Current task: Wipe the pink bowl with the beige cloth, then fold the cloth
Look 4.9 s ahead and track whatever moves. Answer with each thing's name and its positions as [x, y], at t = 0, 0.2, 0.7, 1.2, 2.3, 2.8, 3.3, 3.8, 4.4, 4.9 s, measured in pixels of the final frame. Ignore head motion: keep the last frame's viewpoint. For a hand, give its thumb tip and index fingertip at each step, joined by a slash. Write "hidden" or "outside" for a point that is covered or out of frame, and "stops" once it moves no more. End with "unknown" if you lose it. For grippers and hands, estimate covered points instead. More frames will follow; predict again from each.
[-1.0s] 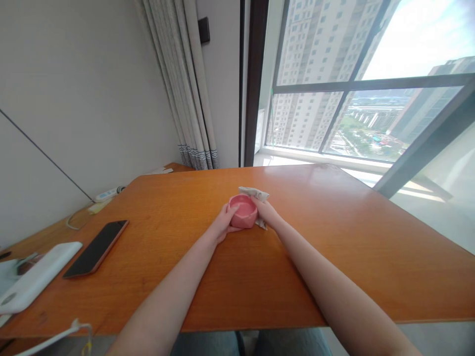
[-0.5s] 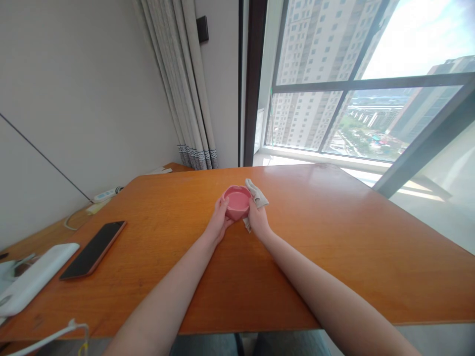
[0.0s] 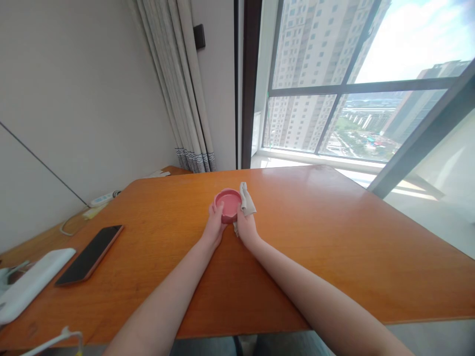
pink bowl: [228, 206] [240, 205] [231, 202] [229, 212] [225, 207] [234, 211] [230, 205] [234, 213] [227, 206] [234, 216]
beige cloth: [246, 202] [258, 197] [250, 200] [246, 199] [243, 201] [247, 194] [249, 201] [247, 195] stops
left hand: [224, 202]/[221, 198] [226, 201]/[232, 202] [226, 201]/[222, 195] [217, 196]/[229, 198] [216, 201]/[222, 198] [225, 200]/[232, 199] [226, 202]/[226, 202] [226, 203]/[232, 202] [219, 200]/[224, 196] [227, 203]/[234, 204]
right hand: [239, 205]/[241, 190] [250, 196]/[247, 186] [246, 199]/[244, 189] [240, 202]/[235, 189] [236, 207]/[235, 192] [242, 195]/[234, 185] stops

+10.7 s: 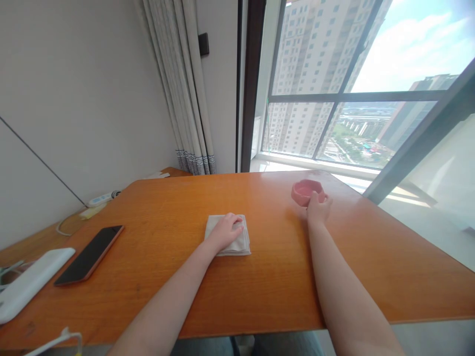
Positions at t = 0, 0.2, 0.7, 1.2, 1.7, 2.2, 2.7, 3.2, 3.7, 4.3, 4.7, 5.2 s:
pink bowl: [306, 192] [309, 195] [311, 197] [311, 199] stops
beige cloth: [229, 235] [229, 235] [229, 234] [228, 232] [233, 230] [236, 209] [236, 220] [235, 224] [232, 221] [231, 212] stops
left hand: [243, 228]/[244, 223] [246, 233]/[246, 225] [250, 259]/[254, 227] [250, 244]/[249, 223] [236, 213]/[243, 210] [204, 202]/[202, 197] [238, 222]/[239, 213] [238, 226]/[234, 214] [218, 213]/[211, 206] [225, 221]/[229, 214] [223, 222]/[227, 221] [223, 224]/[228, 225]
right hand: [314, 192]/[320, 192] [316, 195]/[326, 197] [319, 198]/[324, 203] [322, 200]/[325, 206] [279, 191]/[277, 191] [258, 210]/[257, 210] [259, 212]/[255, 212] [238, 219]/[242, 207] [244, 214]/[248, 205] [242, 221]/[241, 215] [259, 219]/[253, 216] [259, 218]/[255, 221]

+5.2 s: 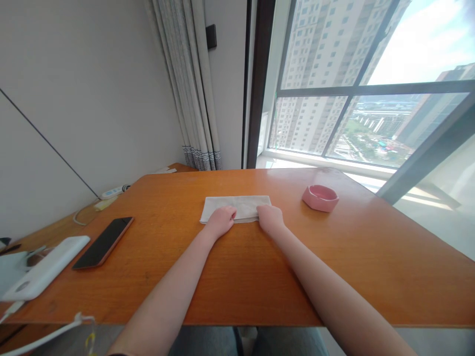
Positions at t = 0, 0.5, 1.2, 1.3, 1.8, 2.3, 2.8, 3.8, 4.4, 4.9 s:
beige cloth: [237, 209] [237, 210] [238, 213] [238, 213] [238, 212] [238, 211] [234, 212] [230, 212] [231, 213] [250, 218]
left hand: [228, 219]/[233, 220] [229, 220]/[234, 222] [236, 217]/[234, 222] [230, 209]/[231, 211] [211, 212]/[204, 212] [208, 209]/[206, 209] [201, 213]/[196, 201] [244, 215]/[251, 209] [229, 211]/[226, 202] [245, 224]/[243, 208]
right hand: [265, 214]/[261, 217] [265, 221]/[261, 221] [255, 216]/[260, 220] [255, 206]/[257, 210] [249, 213]/[255, 203] [251, 210]/[261, 201] [251, 218]/[260, 207] [248, 215]/[248, 209] [236, 217]/[233, 206] [235, 215]/[236, 205]

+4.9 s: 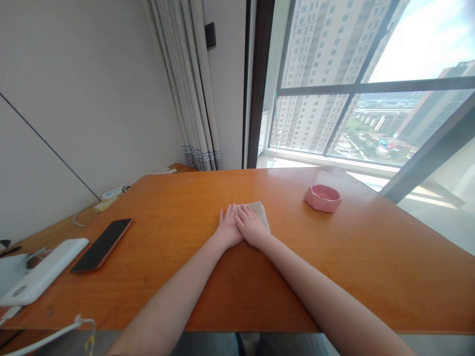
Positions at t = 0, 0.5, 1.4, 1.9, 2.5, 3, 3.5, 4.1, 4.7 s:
beige cloth: [251, 219] [297, 234] [368, 239] stops
left hand: [246, 225]/[243, 208] [239, 219]/[235, 207] [239, 219]/[235, 208] [237, 213]/[238, 206] [235, 210]/[235, 202] unknown
right hand: [236, 216]/[236, 205] [291, 235]/[284, 222] [269, 221]/[265, 209] [238, 209]/[234, 206] [237, 212]/[232, 210] [237, 212]/[232, 209] [237, 212]/[233, 210] [237, 211]/[233, 209] [299, 185]/[307, 177]

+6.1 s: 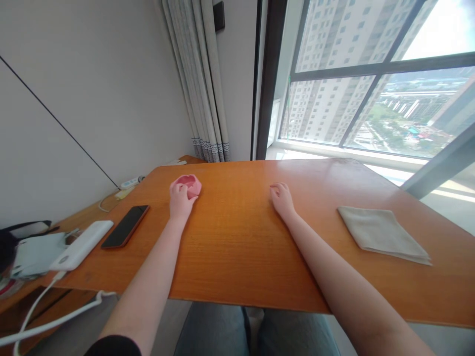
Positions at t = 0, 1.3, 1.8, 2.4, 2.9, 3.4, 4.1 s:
pink bowl: [187, 187] [177, 191] stops
beige cloth: [380, 233] hidden [210, 217] [162, 228] stops
left hand: [196, 196]/[191, 190] [211, 201]/[212, 196] [209, 221]/[217, 214] [182, 224]/[183, 222] [256, 199]/[258, 198] [257, 201]/[259, 203] [257, 201]/[258, 202]

